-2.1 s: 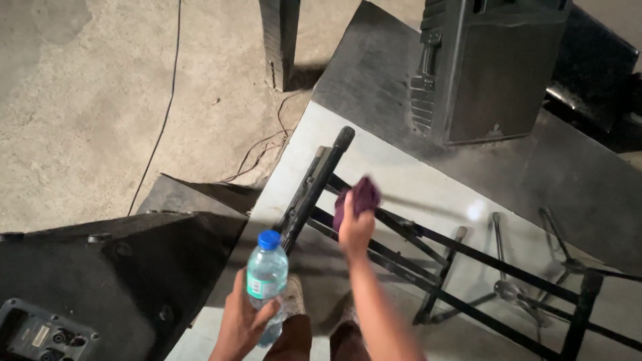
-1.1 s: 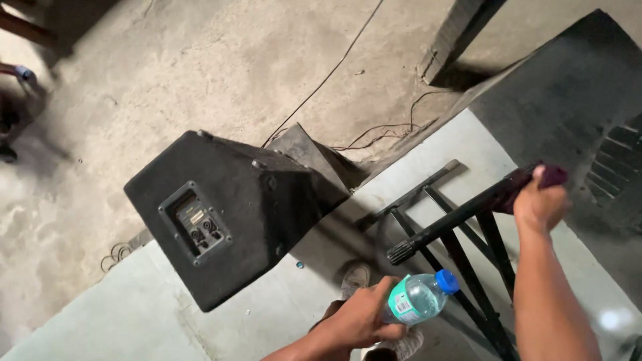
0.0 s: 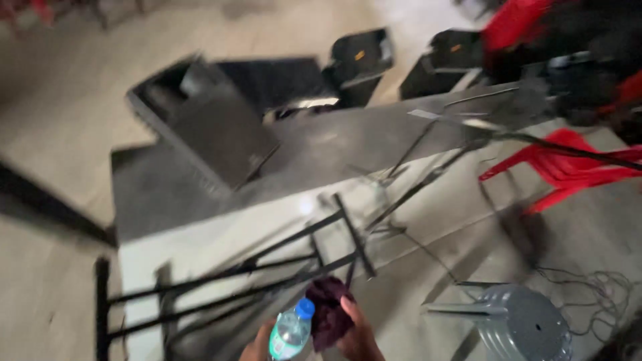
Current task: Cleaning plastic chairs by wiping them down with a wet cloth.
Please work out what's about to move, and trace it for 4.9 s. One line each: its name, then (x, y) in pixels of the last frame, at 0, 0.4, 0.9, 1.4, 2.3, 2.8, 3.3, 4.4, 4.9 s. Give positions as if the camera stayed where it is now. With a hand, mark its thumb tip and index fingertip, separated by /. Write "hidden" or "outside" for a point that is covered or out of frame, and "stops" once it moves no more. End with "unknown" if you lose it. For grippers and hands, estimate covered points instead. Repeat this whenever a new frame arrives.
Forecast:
clear plastic water bottle with blue cap: (289, 337) (339, 323) (424, 316) (473, 298) (562, 272) (590, 292) outside outside (610, 325)
dark purple cloth: (329, 309) (403, 311) (471, 287) (522, 267) (635, 248) outside outside (639, 323) (550, 250)
left hand: (281, 345)/(276, 321) (339, 344)/(338, 307) (417, 331)/(420, 312) (469, 295)/(471, 313) (569, 284)/(554, 267) (608, 299)/(598, 298) outside outside (627, 326)/(588, 316)
right hand: (347, 298)/(324, 284) (423, 304)/(402, 285) (479, 286)/(467, 281) (522, 267)/(515, 260) (627, 250)/(622, 239) outside/(640, 292) outside outside/(623, 307) (545, 261)/(553, 245)

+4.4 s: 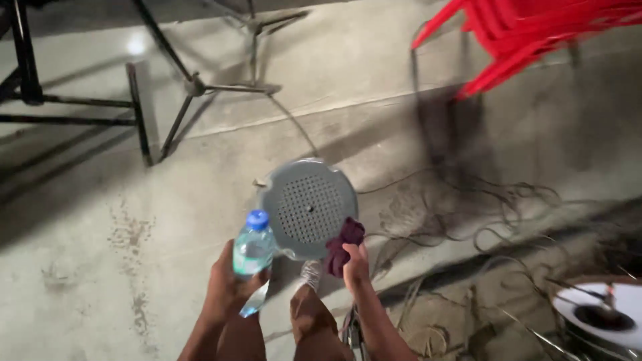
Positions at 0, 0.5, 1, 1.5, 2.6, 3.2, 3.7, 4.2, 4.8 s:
clear plastic water bottle with blue cap: (253, 263) (243, 261) (234, 261) (272, 249) (263, 264) (261, 262) (256, 261) (253, 259) (270, 263)
dark purple cloth: (344, 246) (319, 148) (359, 184) (320, 217) (291, 143) (340, 228) (279, 177) (344, 195) (348, 255)
left hand: (267, 272)/(252, 249) (261, 241)/(241, 221) (253, 244)/(232, 223) (284, 248)/(262, 221) (265, 249)/(246, 223) (258, 246)/(240, 222) (271, 242)/(253, 219) (277, 243)/(263, 219) (313, 270)/(310, 240)
right hand: (346, 246)/(346, 226) (305, 159)/(326, 142) (346, 193)/(369, 174) (321, 231)/(326, 209) (288, 153)/(292, 143) (332, 240)/(338, 224) (278, 194)/(284, 178) (345, 191)/(345, 189) (344, 262)/(350, 249)

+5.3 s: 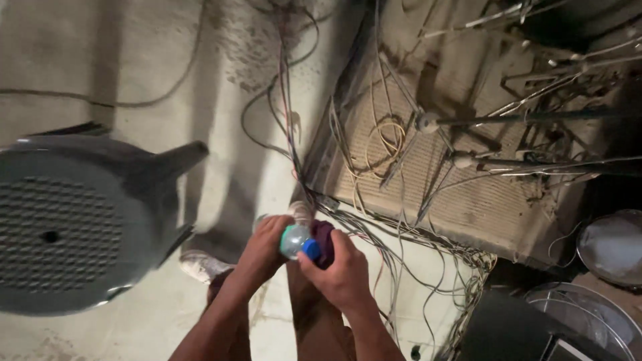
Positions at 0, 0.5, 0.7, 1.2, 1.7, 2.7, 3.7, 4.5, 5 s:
clear plastic water bottle with blue cap: (291, 240) (333, 189) (344, 177) (349, 173) (340, 193) stops
dark purple cloth: (322, 243) (365, 180) (373, 161) (377, 157) (338, 196) outside outside outside outside
left hand: (295, 248)/(293, 222) (338, 182)/(347, 164) (349, 168)/(359, 148) (350, 170)/(358, 141) (272, 218)/(255, 192) outside outside outside outside
right hand: (296, 256)/(320, 236) (355, 190)/(368, 176) (362, 173)/(377, 158) (367, 171)/(381, 157) (332, 211)/(340, 193) (38, 237)/(58, 230) outside outside outside

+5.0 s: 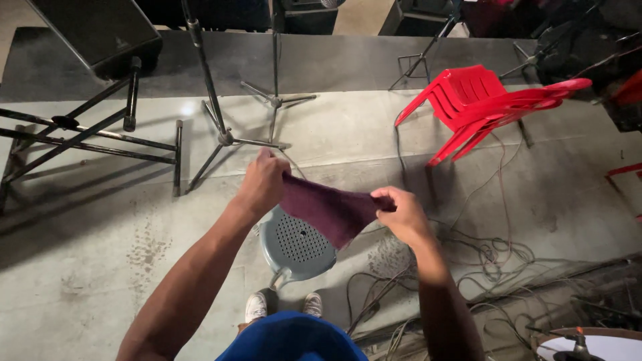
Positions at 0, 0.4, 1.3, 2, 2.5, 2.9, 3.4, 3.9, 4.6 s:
dark purple cloth: (331, 209) (329, 197) (326, 222) (323, 211) (325, 212) (323, 199) (336, 242) (350, 207) (363, 213)
stack of gray plastic stools: (301, 236) (301, 236) (301, 236) (301, 236) (301, 236) (301, 236) (301, 236) (317, 227) (324, 224)
left hand: (282, 178)/(288, 174) (293, 185)/(293, 180) (306, 209)/(308, 203) (305, 230)/(307, 228) (315, 216)/(315, 202) (323, 208)/(324, 193) (332, 266)/(335, 245) (290, 240)/(279, 241) (289, 232)/(287, 235)
right hand: (376, 214)/(373, 197) (367, 196)/(369, 191) (339, 214)/(335, 207) (338, 236)/(334, 232) (328, 219)/(335, 203) (328, 207)/(329, 193) (338, 256)/(343, 243) (346, 208)/(348, 208) (357, 215)/(360, 215)

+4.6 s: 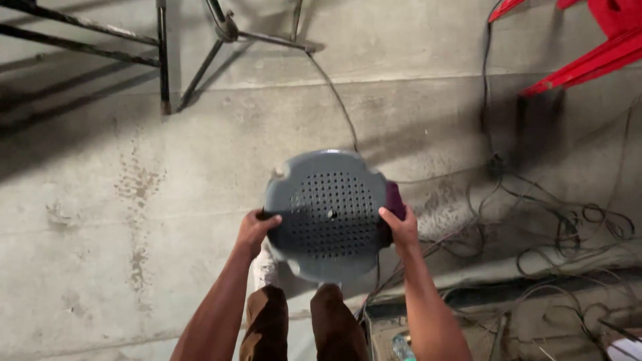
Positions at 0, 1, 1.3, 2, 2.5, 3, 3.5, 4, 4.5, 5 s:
dark purple cloth: (394, 204) (402, 230) (394, 205) (396, 222) (394, 223) (394, 222) (393, 231) (383, 204) (344, 180) (395, 262)
stack of gray plastic stools: (330, 215) (337, 245) (331, 210) (333, 233) (329, 231) (329, 234) (328, 238) (333, 231) (340, 239) (335, 241)
left hand: (279, 219)/(276, 218) (287, 240)/(286, 238) (293, 233)/(292, 224) (293, 225)/(274, 213) (281, 218)/(277, 224) (263, 207)/(274, 222) (259, 213)/(262, 219) (294, 216)/(268, 212) (299, 220)/(277, 208) (295, 223)/(288, 225)
right hand: (383, 208)/(389, 202) (389, 217)/(390, 202) (382, 223)/(383, 225) (379, 237)/(383, 229) (383, 233)/(388, 238) (380, 234)/(378, 227) (378, 239)/(379, 239) (373, 205)/(397, 197) (344, 190)/(346, 168) (385, 263)/(375, 265)

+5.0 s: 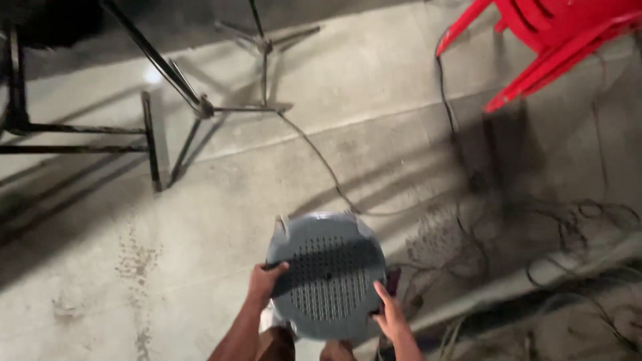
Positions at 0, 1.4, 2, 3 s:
clear plastic water bottle with blue cap: outside outside outside (456, 329)
dark purple cloth: (391, 284) (389, 321) (421, 341) (481, 348)
stack of gray plastic stools: (327, 276) (285, 180) stops
left hand: (287, 265)/(281, 268) (394, 310)/(390, 300) (425, 314)/(448, 316) (465, 337)/(477, 331)
right hand: (381, 287)/(374, 290) (393, 328)/(395, 318) (421, 349)/(427, 340) (472, 347)/(478, 347)

